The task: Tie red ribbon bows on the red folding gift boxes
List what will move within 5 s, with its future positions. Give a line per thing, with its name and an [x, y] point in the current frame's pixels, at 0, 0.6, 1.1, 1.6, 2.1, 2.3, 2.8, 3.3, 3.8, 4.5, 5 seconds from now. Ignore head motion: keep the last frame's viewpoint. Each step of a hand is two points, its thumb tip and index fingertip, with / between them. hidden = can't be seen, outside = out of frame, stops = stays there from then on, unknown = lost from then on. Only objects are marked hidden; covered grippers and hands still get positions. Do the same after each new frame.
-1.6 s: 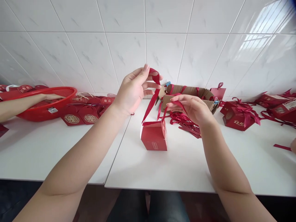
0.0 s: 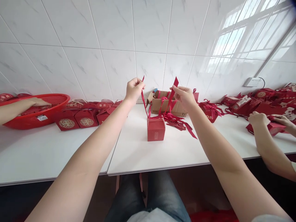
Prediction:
red satin ribbon: [146, 109] [148, 104] [149, 103] [150, 101] [150, 101] [151, 101] [150, 102] [150, 102] [150, 103] [158, 94] [163, 102]
left hand: [145, 86]/[142, 89] [147, 86]/[144, 75] [150, 83]/[150, 84] [151, 80]/[150, 80] [153, 80]/[152, 80] [154, 80]/[154, 80] [154, 83]/[154, 83] [152, 84]/[152, 84] [153, 83]/[153, 83] [162, 89]/[159, 84] [162, 99]/[160, 100]
right hand: [172, 86]/[175, 95] [167, 84]/[169, 92] [168, 83]/[167, 88] [167, 82]/[166, 87] [165, 81]/[163, 87] [164, 81]/[162, 87] [164, 82]/[162, 88] [168, 83]/[166, 87] [167, 83]/[165, 88] [159, 86]/[160, 94] [160, 91]/[160, 94]

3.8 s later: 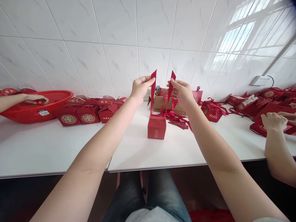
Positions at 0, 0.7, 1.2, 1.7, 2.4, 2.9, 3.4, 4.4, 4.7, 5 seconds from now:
red satin ribbon: [152, 100] [160, 91] [165, 99] [160, 100] [156, 98] [160, 119] [157, 122] [154, 118] stops
left hand: [156, 79]/[156, 79] [165, 86]/[162, 80] [164, 96]/[162, 97] [156, 84]/[160, 93] [160, 91]/[160, 93] [146, 96]/[147, 97] unknown
right hand: [171, 79]/[169, 84] [162, 82]/[163, 91] [163, 88]/[163, 90] [165, 98]/[165, 102] [165, 102]/[159, 104] [179, 145]/[172, 142] [186, 167]/[176, 161] unknown

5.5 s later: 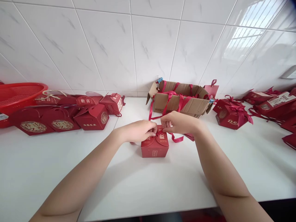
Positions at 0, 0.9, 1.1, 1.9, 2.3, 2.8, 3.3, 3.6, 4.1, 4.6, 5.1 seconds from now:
small red folding gift box: [155, 144] [152, 145] [152, 145] [151, 146] [152, 148] [149, 150] [150, 148] [150, 148] [150, 149] [146, 146] [146, 146]
red satin ribbon: [159, 130] [158, 125] [156, 126] [151, 132] [152, 130] [156, 136] [154, 132] [154, 132] [154, 133] [152, 131] [152, 130]
left hand: [154, 135]/[153, 137] [155, 137]/[156, 128] [155, 132]/[148, 131] [146, 138]/[141, 135] [138, 135]/[139, 136] [153, 124]/[160, 127] [151, 122]/[149, 124] [151, 132]/[148, 131] [151, 135]/[149, 130] [150, 131]/[149, 128] [151, 133]/[150, 129]
right hand: [166, 131]/[169, 131] [165, 130]/[156, 128] [162, 132]/[156, 130] [154, 134]/[151, 135] [153, 131]/[152, 136] [152, 136]/[152, 141] [152, 133]/[152, 140] [152, 133]/[154, 136] [153, 133]/[159, 131] [152, 135]/[152, 130] [154, 132]/[153, 132]

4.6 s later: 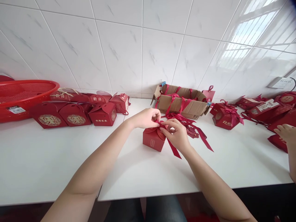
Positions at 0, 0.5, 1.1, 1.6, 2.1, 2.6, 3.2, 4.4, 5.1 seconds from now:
small red folding gift box: [154, 138] [155, 138] [158, 140] [158, 140] [158, 137] [157, 138] [159, 140] stops
left hand: [159, 125]/[158, 123] [160, 127]/[159, 123] [160, 126]/[162, 121] [157, 126]/[161, 122] [160, 121]/[159, 120] [161, 125]/[161, 127] [158, 127]/[162, 130] [156, 128]/[156, 131] [152, 128]/[151, 129]
right hand: [160, 129]/[160, 125] [161, 127]/[160, 127] [162, 126]/[160, 128] [161, 126]/[159, 129] [164, 123]/[161, 125] [162, 124]/[160, 126] [172, 131]/[173, 134] [167, 128]/[163, 126] [169, 130]/[155, 131]

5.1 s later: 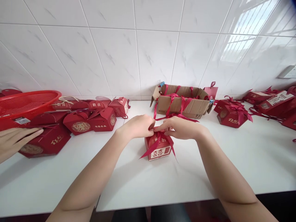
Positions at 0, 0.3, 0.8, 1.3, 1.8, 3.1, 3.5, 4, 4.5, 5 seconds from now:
left hand: [151, 132]/[149, 133] [153, 131]/[154, 131] [155, 131]/[157, 132] [153, 128]/[157, 131] [150, 128]/[151, 130] [155, 128]/[156, 128] [159, 133]/[155, 133] [153, 138]/[151, 137] [141, 148]/[140, 146] [154, 127]/[153, 129]
right hand: [168, 133]/[153, 136] [167, 134]/[156, 128] [167, 132]/[163, 133] [169, 134]/[163, 135] [171, 136]/[155, 141] [168, 134]/[168, 135] [163, 131]/[166, 134] [163, 131]/[170, 133] [164, 132]/[167, 135] [165, 132]/[169, 133]

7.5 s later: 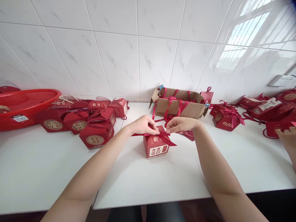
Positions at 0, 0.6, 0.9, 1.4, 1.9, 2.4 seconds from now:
red satin ribbon: [160, 134] [161, 135] [161, 135] [161, 135] [156, 132] [155, 130]
left hand: [159, 134]/[156, 135] [159, 134]/[156, 135] [159, 135]/[156, 135] [159, 135]/[156, 136] [159, 116]/[158, 122] [155, 119]/[155, 118]
right hand: [167, 133]/[174, 134] [169, 135]/[177, 134] [170, 136]/[178, 134] [171, 136]/[178, 135] [163, 123]/[164, 125] [153, 127]/[159, 130]

